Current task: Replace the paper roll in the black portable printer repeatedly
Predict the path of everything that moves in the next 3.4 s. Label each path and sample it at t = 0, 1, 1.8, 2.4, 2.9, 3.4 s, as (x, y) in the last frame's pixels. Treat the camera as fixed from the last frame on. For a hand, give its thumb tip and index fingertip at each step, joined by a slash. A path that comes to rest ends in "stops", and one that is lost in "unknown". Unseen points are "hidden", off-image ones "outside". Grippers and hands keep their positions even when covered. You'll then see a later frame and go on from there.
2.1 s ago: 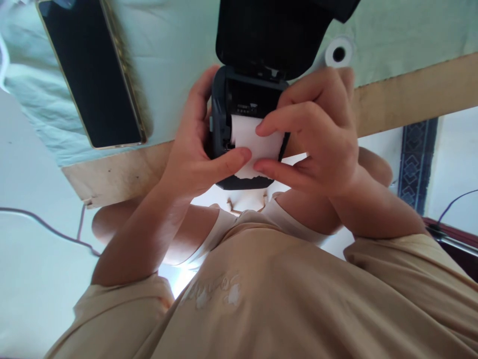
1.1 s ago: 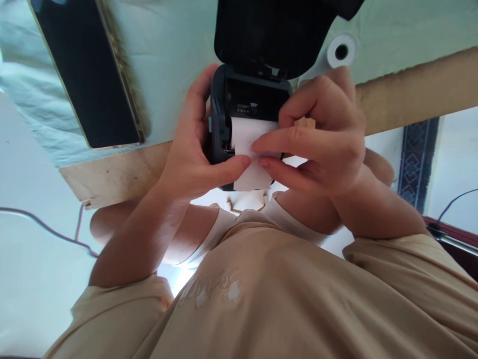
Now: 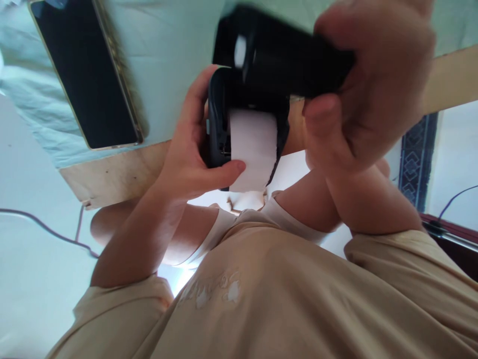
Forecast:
black portable printer: (250, 105) (243, 121) (242, 123) (246, 111) (248, 114) (248, 107)
left hand: (239, 206)/(225, 82) (216, 160)/(227, 93) (221, 139)/(234, 94) (179, 77)/(238, 94) (197, 89)/(226, 105) (186, 88)/(235, 96)
right hand: (328, 98)/(305, 47) (260, 158)/(249, 65) (254, 173)/(239, 73) (269, 158)/(261, 56) (259, 184)/(254, 51) (266, 165)/(288, 33)

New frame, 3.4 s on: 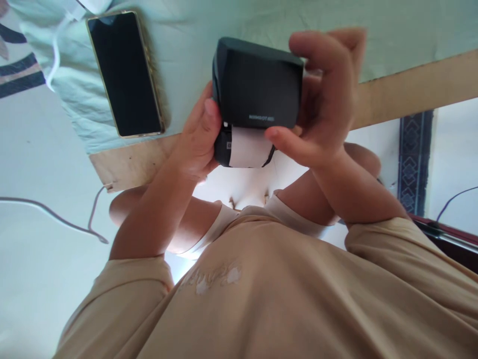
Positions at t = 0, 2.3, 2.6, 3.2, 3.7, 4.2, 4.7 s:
black portable printer: (255, 100) (251, 83) (252, 84) (250, 85) (252, 86) stops
thick white paper roll with small core: (318, 62) (318, 62) (309, 62) (308, 80) (314, 74) (328, 53) (324, 71)
left hand: (211, 83)/(244, 94) (228, 90)/(247, 85) (228, 94)/(242, 89) (229, 98)/(245, 88) (227, 95)/(244, 85) stops
right hand: (268, 143)/(286, 46) (364, 67)/outside (297, 95)/(299, 58) (299, 109)/(319, 65) (316, 78)/(322, 62) (332, 78)/(350, 23) (328, 74)/(335, 33)

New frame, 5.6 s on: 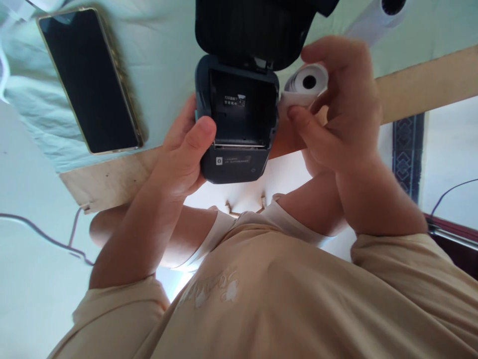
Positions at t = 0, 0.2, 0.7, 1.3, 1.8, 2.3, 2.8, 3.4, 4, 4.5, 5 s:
thick white paper roll with small core: (305, 91) (302, 94) (297, 97) (297, 92) (296, 92) (285, 139) (242, 151) (232, 130) (226, 130) (234, 141) (237, 152)
left hand: (206, 109)/(229, 91) (197, 112)/(227, 91) (203, 110)/(229, 93) (211, 116)/(224, 98) (217, 108)/(210, 134) unknown

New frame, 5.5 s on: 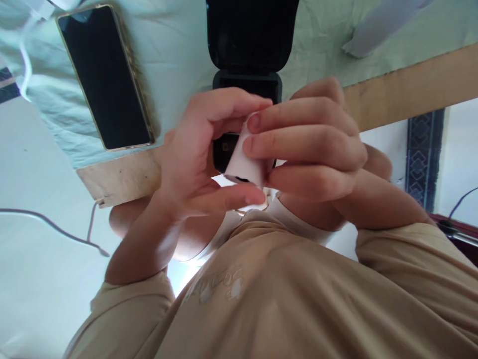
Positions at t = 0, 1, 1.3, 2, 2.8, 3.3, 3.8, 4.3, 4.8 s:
black portable printer: (247, 80) (247, 80) (247, 80) (245, 99) (259, 103) (261, 95) (256, 87) stops
thick white paper roll with small core: (246, 155) (253, 149) (259, 127) (277, 63) (273, 64) (263, 101) (257, 118) (262, 123) (261, 125)
left hand: (235, 177)/(226, 95) (261, 179)/(254, 104) (192, 126)/(215, 76) (238, 116)/(223, 81) (249, 110)/(233, 64) (251, 113)/(234, 69) (241, 109)/(235, 78) (263, 134)/(234, 76) (262, 131)/(234, 76)
right hand: (256, 187)/(265, 175) (235, 199)/(268, 151) unknown

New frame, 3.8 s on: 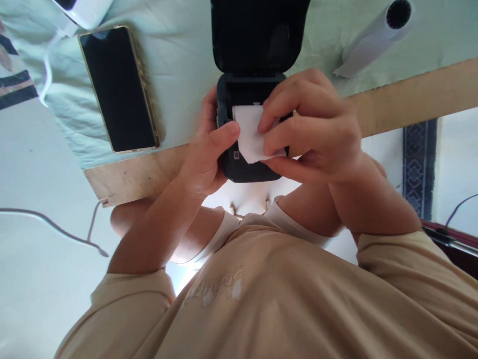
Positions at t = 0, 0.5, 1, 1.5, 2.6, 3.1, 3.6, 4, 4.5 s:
black portable printer: (252, 102) (256, 102) (254, 104) (258, 111) (253, 127) stops
left hand: (239, 120)/(234, 92) (259, 142)/(234, 91) (258, 139)/(234, 90) (260, 144)/(235, 87) (251, 128)/(235, 86) (240, 134)/(234, 86) unknown
right hand: (263, 155)/(267, 154) (280, 138)/(271, 119) (307, 96)/(314, 42) (305, 95)/(277, 62) (271, 142)/(260, 78) (264, 147)/(260, 82) (268, 142)/(255, 80) (276, 138)/(260, 79) (279, 144)/(255, 83)

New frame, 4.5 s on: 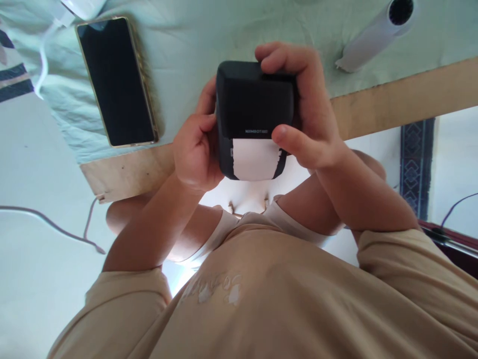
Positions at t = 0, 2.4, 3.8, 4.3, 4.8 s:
black portable printer: (255, 118) (257, 103) stops
thin paper roll with wide black core: (376, 36) hidden (384, 26) (389, 21) (324, 63)
thick white paper roll with small core: hidden (381, 27) (314, 65) (314, 65) hidden
left hand: (221, 112)/(225, 74) (235, 117)/(238, 80) (231, 112)/(235, 80) (234, 117)/(236, 78) (244, 115)/(236, 79)
right hand: (280, 137)/(257, 75) outside/(355, 1) (357, 56)/(376, 8) (397, 21)/outside unknown

